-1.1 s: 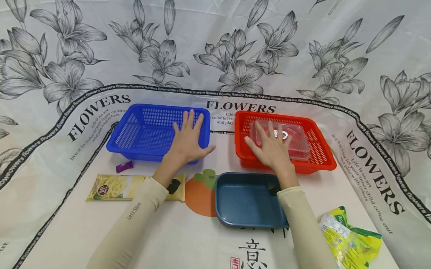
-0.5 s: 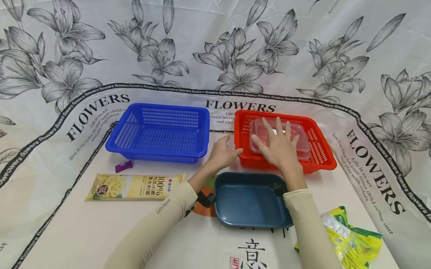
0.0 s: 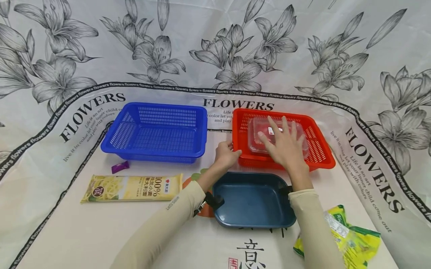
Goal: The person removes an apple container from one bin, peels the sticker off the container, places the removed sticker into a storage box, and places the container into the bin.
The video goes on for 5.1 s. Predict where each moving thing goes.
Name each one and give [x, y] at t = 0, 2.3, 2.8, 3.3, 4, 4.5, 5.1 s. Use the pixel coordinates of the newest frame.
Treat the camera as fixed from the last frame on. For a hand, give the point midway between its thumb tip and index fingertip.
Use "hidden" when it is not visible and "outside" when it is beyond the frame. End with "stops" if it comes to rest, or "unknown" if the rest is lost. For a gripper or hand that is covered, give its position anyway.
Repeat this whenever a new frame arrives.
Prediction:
clear plastic container of red fruit: [278, 137] [278, 124] [272, 125] [228, 161] [164, 208] [150, 226] [154, 224]
white fruit label sticker: hidden [278, 116] [270, 112] [229, 151] [164, 198] [148, 217] [153, 215]
right hand: [271, 126] [305, 120] [301, 117] [265, 150] [212, 192] [194, 211] [193, 211]

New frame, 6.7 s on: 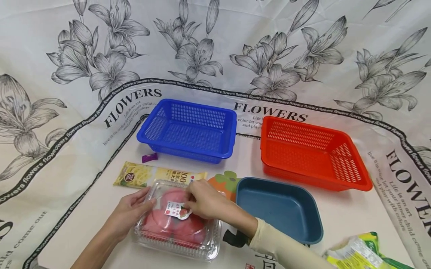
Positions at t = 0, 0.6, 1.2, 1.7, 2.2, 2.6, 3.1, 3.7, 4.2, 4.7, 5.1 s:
clear plastic container of red fruit: [179, 218] [180, 220] [180, 220] [181, 220] [181, 220] [180, 219] [180, 219] [184, 220] [185, 221] stops
white fruit label sticker: [178, 210] [239, 189] [276, 200] [271, 212] [271, 213] [271, 213] [275, 214] [281, 214] stops
left hand: [162, 192] [163, 194] [162, 194] [162, 194] [162, 194] [162, 194] [162, 194] [163, 195] [164, 200] [169, 202] [167, 199]
right hand: [193, 206] [250, 185] [286, 196] [281, 209] [281, 211] [281, 210] [250, 208] [225, 217] [226, 220] [231, 220] [228, 218]

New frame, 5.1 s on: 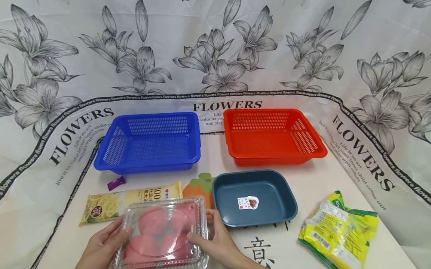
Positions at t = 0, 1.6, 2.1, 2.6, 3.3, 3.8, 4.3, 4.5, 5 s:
clear plastic container of red fruit: [162, 235] [167, 240] [173, 213] [156, 136] [148, 130] [151, 137] [152, 139] stops
left hand: [137, 219] [128, 165] stops
right hand: [202, 220] [213, 220] [222, 191] [202, 127] [176, 125] [176, 132] [180, 132] [180, 133] [182, 135]

